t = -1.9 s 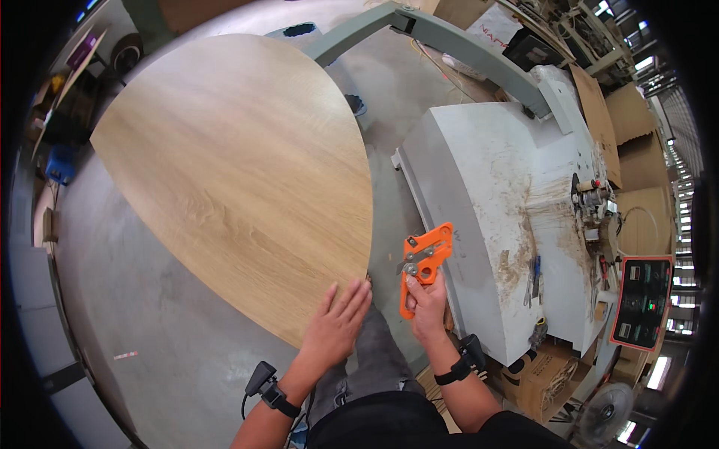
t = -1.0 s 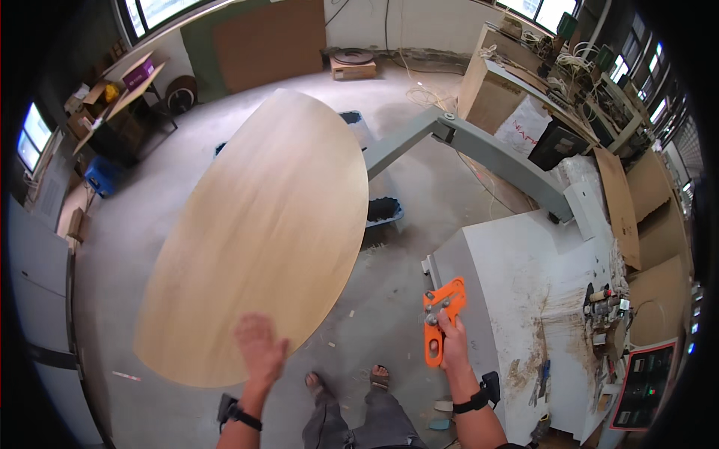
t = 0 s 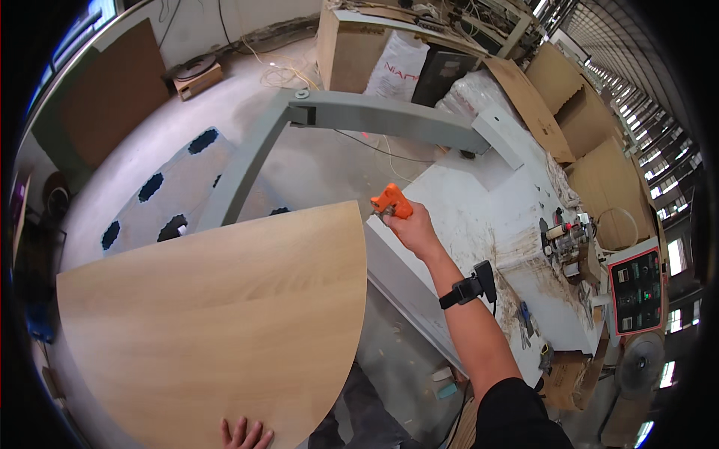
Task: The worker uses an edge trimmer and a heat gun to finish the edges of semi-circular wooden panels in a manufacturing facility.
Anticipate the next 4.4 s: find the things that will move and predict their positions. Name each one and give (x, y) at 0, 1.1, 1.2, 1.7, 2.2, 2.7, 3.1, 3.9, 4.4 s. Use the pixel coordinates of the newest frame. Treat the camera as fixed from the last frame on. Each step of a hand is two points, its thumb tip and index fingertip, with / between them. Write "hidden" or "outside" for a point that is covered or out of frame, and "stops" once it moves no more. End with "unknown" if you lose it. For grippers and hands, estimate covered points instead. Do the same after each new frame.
semi-circular wooden panel: (219, 331) (292, 328) (301, 329) (318, 307) (320, 368) outside outside outside outside
orange edge trimmer: (391, 203) (478, 381) (479, 387) (504, 360) (511, 345) (515, 350) stops
left hand: outside/(269, 430) (314, 437)/(310, 405) (329, 414)/(324, 383) (352, 279)/(337, 285) (404, 418)/(399, 421) (452, 436)/(449, 431) (425, 422)/(412, 424) (424, 439)/(418, 430) outside
right hand: (388, 216)/(386, 209) (470, 382)/(474, 369) (472, 389)/(475, 378) (500, 364)/(499, 361) (496, 364)/(501, 359) outside/(431, 448) outside outside outside

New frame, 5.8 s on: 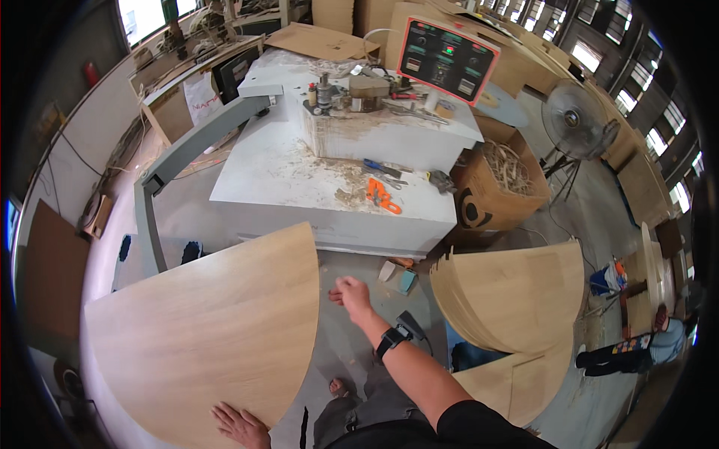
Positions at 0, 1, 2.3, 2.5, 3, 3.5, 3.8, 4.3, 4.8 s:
semi-circular wooden panel: (213, 342) (192, 306) (209, 318) (209, 318) (210, 318) (210, 319) (211, 318) (211, 319) (206, 311)
orange edge trimmer: (381, 196) (364, 194) (233, 169) (232, 169) (232, 169) (232, 169) (232, 169) (231, 170) (224, 179)
left hand: (243, 411)/(220, 406) (279, 355)/(248, 342) (279, 412)/(270, 399) (279, 412)/(271, 398) unknown
right hand: (338, 279)/(335, 282) (364, 207)/(364, 204) (238, 175)/(234, 172) (237, 176)/(232, 171) (237, 178)/(235, 173) (237, 177)/(233, 172) (238, 177)/(233, 171) (238, 177)/(231, 171) (236, 177)/(223, 179)

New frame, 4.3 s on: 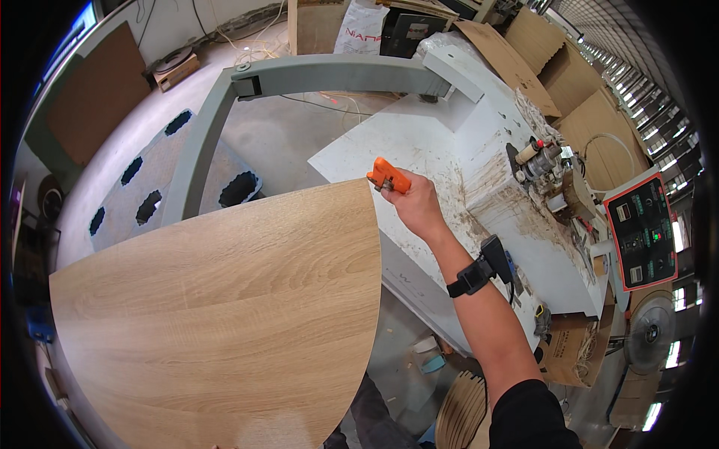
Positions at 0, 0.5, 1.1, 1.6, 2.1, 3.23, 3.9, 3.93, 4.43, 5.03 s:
semi-circular wooden panel: (222, 320) (222, 311) (176, 325) (200, 375) (245, 441) (200, 410) (152, 347) (156, 340) (177, 321) (184, 324)
orange edge trimmer: (389, 177) (373, 190) (267, 307) outside outside (505, 336) (513, 325) stops
left hand: outside outside (155, 417)/(126, 403) outside outside outside outside outside outside/(169, 438) outside/(165, 446)
right hand: (387, 191)/(381, 171) (386, 191)/(365, 179) (283, 299)/(257, 292) (331, 443)/(310, 437) outside (503, 338)/(506, 329) (497, 371)/(496, 368) (495, 376)/(493, 375) (470, 384)/(467, 383) (451, 377)/(446, 375)

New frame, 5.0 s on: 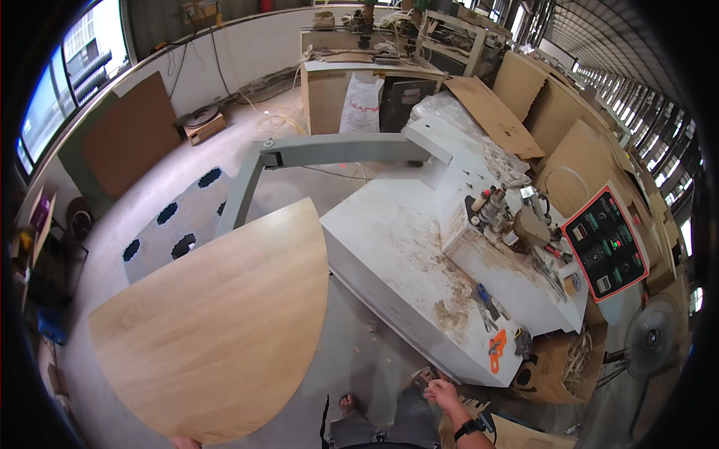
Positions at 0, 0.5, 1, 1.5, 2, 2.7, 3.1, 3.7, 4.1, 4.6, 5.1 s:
semi-circular wooden panel: (219, 331) (218, 332) (183, 331) (143, 409) hidden hidden hidden hidden hidden hidden hidden
left hand: (176, 431)/(181, 427) (181, 434)/(185, 430) (158, 411)/(165, 417) outside unknown
right hand: (430, 383)/(427, 384) (338, 283)/(340, 281) (304, 233)/(302, 238) (129, 318)/(133, 322) unknown

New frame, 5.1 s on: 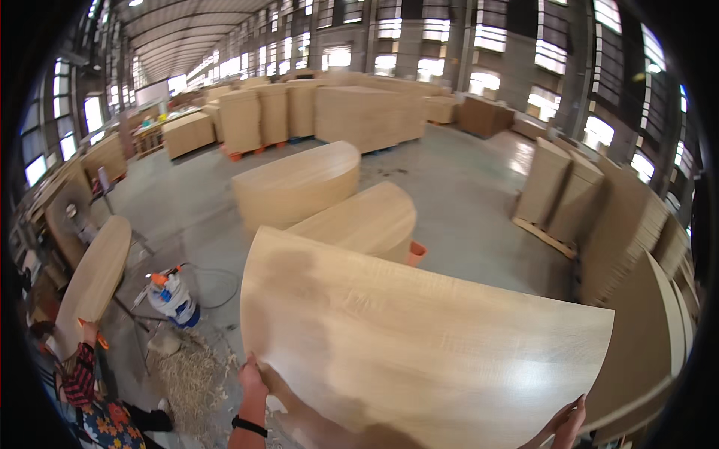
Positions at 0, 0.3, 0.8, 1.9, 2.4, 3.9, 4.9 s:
semi-circular wooden panel: (416, 354) (364, 303) (311, 250) (275, 182) (270, 184) (235, 196) (228, 179)
orange heat gun: (160, 278) (160, 278) (160, 278) hidden hidden (156, 278) (167, 201)
left hand: (249, 352)/(255, 356) (239, 328)/(242, 338) (235, 253)/(235, 263) (236, 169)/(239, 171) (253, 150)/(256, 152) (223, 223)/(227, 220) (212, 215)/(214, 218)
right hand: (584, 402)/(582, 395) (541, 328)/(532, 333) (490, 285)/(488, 291) (334, 243)/(334, 246) (257, 235)/(256, 240) (166, 283)/(162, 286) (167, 210)/(170, 215)

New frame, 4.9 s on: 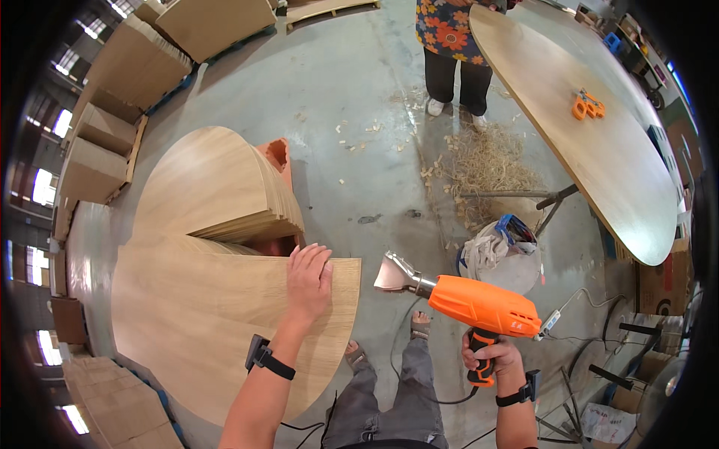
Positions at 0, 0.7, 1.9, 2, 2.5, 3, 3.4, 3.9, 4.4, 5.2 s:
semi-circular wooden panel: (230, 331) (240, 317) stops
orange heat gun: (477, 305) (478, 282) (471, 277) (475, 267) (523, 297) (529, 313) (489, 291) (475, 270) (472, 266) (519, 304)
left hand: (329, 265)/(328, 252) (340, 264)/(342, 250) (331, 260)/(331, 247) (342, 260)/(340, 248) (355, 261)/(352, 246) (358, 262)/(352, 241) (326, 245)/(335, 241) (323, 253)/(327, 248) (322, 252)/(327, 247) (357, 264)/(354, 259)
right hand: (481, 357)/(469, 345) (496, 326)/(476, 322) (493, 318)/(471, 316) (491, 317)/(470, 311) (503, 330)/(510, 322) (510, 344)/(515, 333) (511, 337)/(485, 335) (506, 313)/(479, 317) (503, 311)/(477, 314) (501, 335)/(507, 328)

